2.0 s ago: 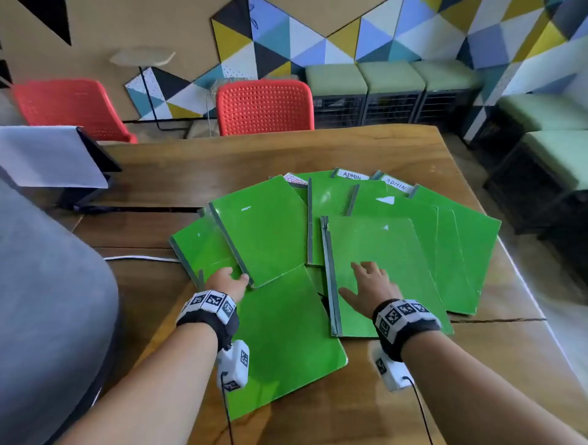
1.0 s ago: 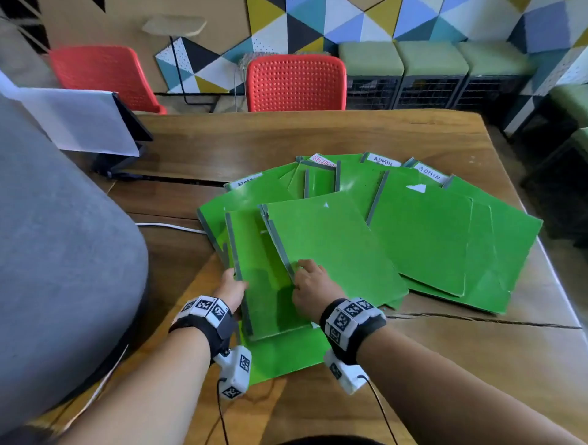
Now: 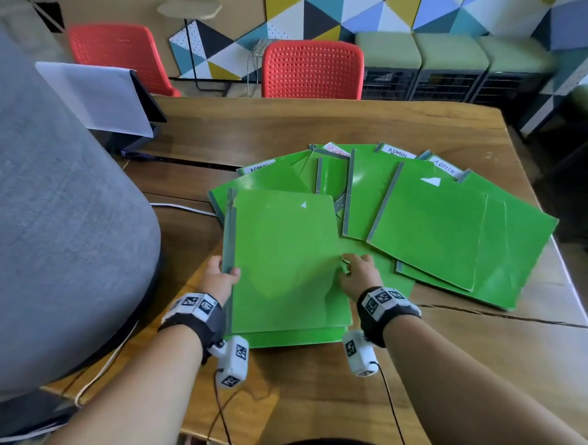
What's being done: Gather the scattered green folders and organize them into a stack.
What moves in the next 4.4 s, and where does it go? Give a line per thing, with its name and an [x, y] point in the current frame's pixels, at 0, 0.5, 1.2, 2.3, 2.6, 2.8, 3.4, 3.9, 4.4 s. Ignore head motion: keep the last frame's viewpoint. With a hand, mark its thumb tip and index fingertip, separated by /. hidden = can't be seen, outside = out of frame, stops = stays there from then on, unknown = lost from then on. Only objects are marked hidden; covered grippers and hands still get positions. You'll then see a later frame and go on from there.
green folder with small white triangle: [283, 261] [297, 225] [268, 214] hidden hidden hidden hidden hidden hidden
plain green folder: [287, 339] [298, 292] hidden hidden hidden hidden hidden hidden hidden
green folder with torn white patch: [430, 223] [429, 218] [329, 222] [285, 213] hidden hidden hidden hidden hidden
green folder with black speckles: [369, 188] [369, 188] [369, 188] [408, 155] [329, 219] [342, 220] [378, 211] [391, 231] [407, 191]
green folder with white speck: [257, 184] [257, 184] [257, 184] [257, 184] [257, 184] [257, 184] [243, 195] [236, 202] [329, 244]
left hand: [238, 268]/[229, 260] [251, 233]/[244, 228] [284, 223]/[249, 222] [239, 226]/[231, 216] [273, 228]/[271, 220] [283, 221]/[283, 220] [208, 217]/[199, 214] [189, 223]/[185, 219] [275, 251]/[264, 254]
right hand: [341, 275]/[345, 255] [366, 250]/[391, 222] [301, 270]/[302, 257] [462, 193]/[468, 179] [384, 241]/[390, 232] [382, 250]/[394, 239] [415, 243]/[433, 226] [429, 262]/[452, 240] [402, 261]/[420, 238]

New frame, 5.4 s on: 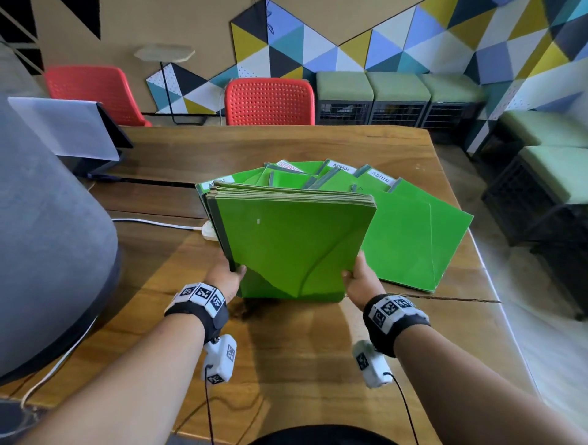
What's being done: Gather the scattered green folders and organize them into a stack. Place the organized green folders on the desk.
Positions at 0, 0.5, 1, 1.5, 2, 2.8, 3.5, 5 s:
green folder with white speck: [292, 246] [253, 337] [233, 346] [241, 336] [239, 346] stops
green folder marked A: [402, 239] [402, 239] [402, 239] [402, 239] [402, 239] [385, 233] [331, 245] [327, 230]
plain green folder: [329, 205] [329, 205] [329, 205] [329, 205] [329, 205] [321, 215] [273, 231] hidden
plain green folder: [303, 251] [303, 251] [303, 251] [303, 251] [303, 251] [303, 251] [269, 271] hidden
left hand: [243, 265]/[234, 253] [196, 338]/[181, 321] [166, 354]/[152, 343] [178, 344]/[164, 340] [239, 255]/[228, 257] [297, 207]/[282, 206] [259, 245]/[241, 224] [272, 208]/[277, 212]
right hand: [345, 274]/[356, 250] [301, 351]/[305, 349] [277, 353]/[288, 338] [280, 342]/[289, 335] [329, 277]/[339, 269] [323, 259]/[349, 236] [351, 244]/[378, 231] [363, 231]/[371, 230]

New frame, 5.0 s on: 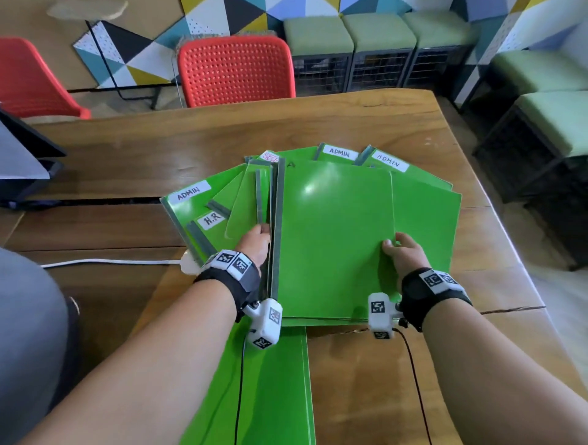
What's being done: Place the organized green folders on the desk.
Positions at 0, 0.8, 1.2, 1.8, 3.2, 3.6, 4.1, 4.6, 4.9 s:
green folder marked A: [335, 240] [333, 239] [256, 246] [260, 253] [222, 238] [210, 202] hidden hidden hidden
plain green folder: [425, 225] [425, 225] [425, 225] [403, 231] [291, 253] [286, 230] [248, 267] [253, 375] [248, 388]
plain green folder: [264, 197] [261, 212] hidden hidden hidden hidden hidden hidden hidden
left hand: [268, 229]/[273, 230] [246, 223]/[244, 220] [219, 255]/[186, 244] [223, 263]/[187, 254] [235, 249]/[207, 260] [214, 258]/[186, 239] [180, 305]/[155, 277] [173, 391]/[150, 366] [166, 412]/[151, 400]
right hand: [384, 244]/[390, 238] [386, 242]/[394, 238] [337, 267]/[337, 238] [348, 258]/[346, 248] [343, 266]/[341, 252] [321, 252]/[345, 223] [320, 289]/[322, 251] [309, 382]/[313, 363] [303, 402]/[306, 392]

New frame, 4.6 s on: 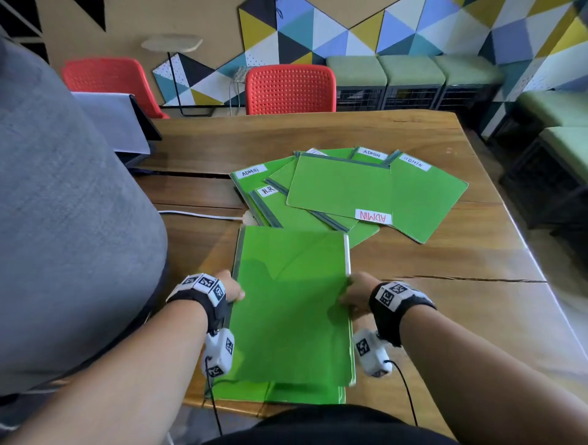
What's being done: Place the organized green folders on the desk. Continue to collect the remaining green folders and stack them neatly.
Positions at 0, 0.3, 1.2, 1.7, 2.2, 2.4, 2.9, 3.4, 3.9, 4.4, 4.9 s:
plain green folder: [292, 307] [285, 323] [279, 310] stops
green folder with red ADMIN label: [340, 188] [340, 188] [340, 188] [340, 182] [335, 188] [334, 190] [341, 162] [315, 129] [355, 162] [369, 177] [362, 216]
green folder labeled SECURITY: [283, 179] [283, 179] [283, 179] [287, 171] [345, 227] [350, 231] [320, 120] [309, 39] [274, 160] [266, 174] [290, 200]
left hand: [241, 290]/[223, 276] [234, 306]/[221, 301] [283, 214]/[270, 216] [284, 189]/[270, 183] [291, 180]/[284, 182] [297, 194]/[284, 185] [297, 163]/[280, 139] [270, 127]/[270, 119] [247, 155]/[248, 170] [233, 177]/[225, 182] [285, 195]/[283, 200]
right hand: [340, 303]/[343, 295] [334, 321]/[335, 318] [368, 240]/[368, 226] [369, 213]/[393, 205] [363, 216]/[386, 211] [360, 219]/[380, 218] [388, 176]/[393, 168] [381, 139]/[413, 125] [399, 172]/[408, 169] [413, 187]/[422, 183] [401, 218]/[405, 215]

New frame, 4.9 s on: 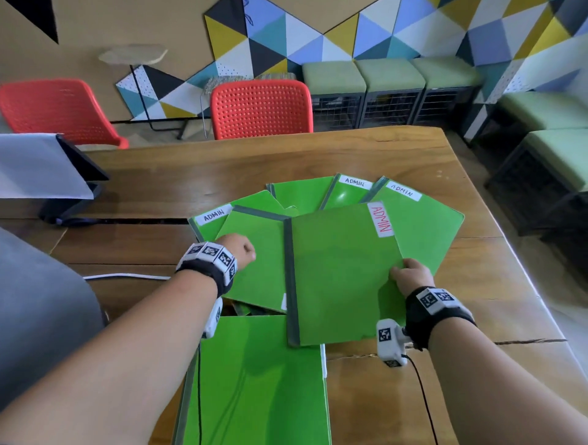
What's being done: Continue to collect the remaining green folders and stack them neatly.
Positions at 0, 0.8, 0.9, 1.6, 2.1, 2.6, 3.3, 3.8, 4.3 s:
green folder with red ADMIN label: [347, 273] [356, 268] [354, 272] [321, 230] [299, 263] [258, 257] [256, 229] [291, 185] [334, 210]
green folder labeled SECURITY: [259, 259] [270, 260] [264, 270] [251, 225] [345, 218] [298, 191] [232, 152] [302, 87] [338, 138]
green folder labeled H.R: [296, 292] [296, 292] [296, 292] [296, 292] [296, 292] [326, 273] hidden hidden hidden
left hand: [253, 254]/[251, 259] [265, 240]/[262, 221] [260, 255]/[261, 214] [245, 185]/[245, 191] [259, 247]/[242, 252] [226, 261]/[211, 267] [224, 230]/[215, 234] [243, 208]/[235, 191] [285, 227]/[271, 194]
right hand: [394, 272]/[397, 265] [404, 274]/[408, 266] [405, 275]/[409, 267] [369, 256]/[377, 251] [349, 270]/[357, 249] [348, 293]/[340, 271] [364, 278]/[364, 253] [334, 223]/[348, 201] [381, 237]/[393, 205]

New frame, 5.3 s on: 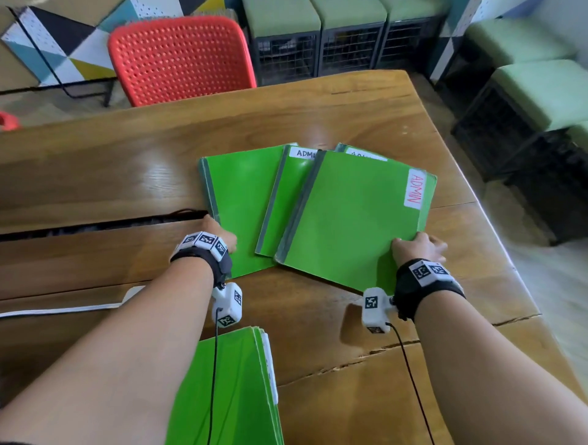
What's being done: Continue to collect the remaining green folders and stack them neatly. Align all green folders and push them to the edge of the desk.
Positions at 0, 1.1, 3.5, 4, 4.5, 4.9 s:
green folder with red ADMIN label: [356, 220] [285, 219] outside [312, 343] [324, 341] [313, 311]
left hand: [230, 244]/[208, 221] [229, 242]/[195, 190] outside/[162, 428] [218, 377]/[200, 326] [268, 377]/[223, 298] [251, 331]/[216, 273]
right hand: [400, 244]/[408, 245] [349, 233]/[365, 190] [282, 429]/[292, 431] [389, 347]/[404, 304] [406, 339]/[421, 277] [397, 306]/[411, 258]

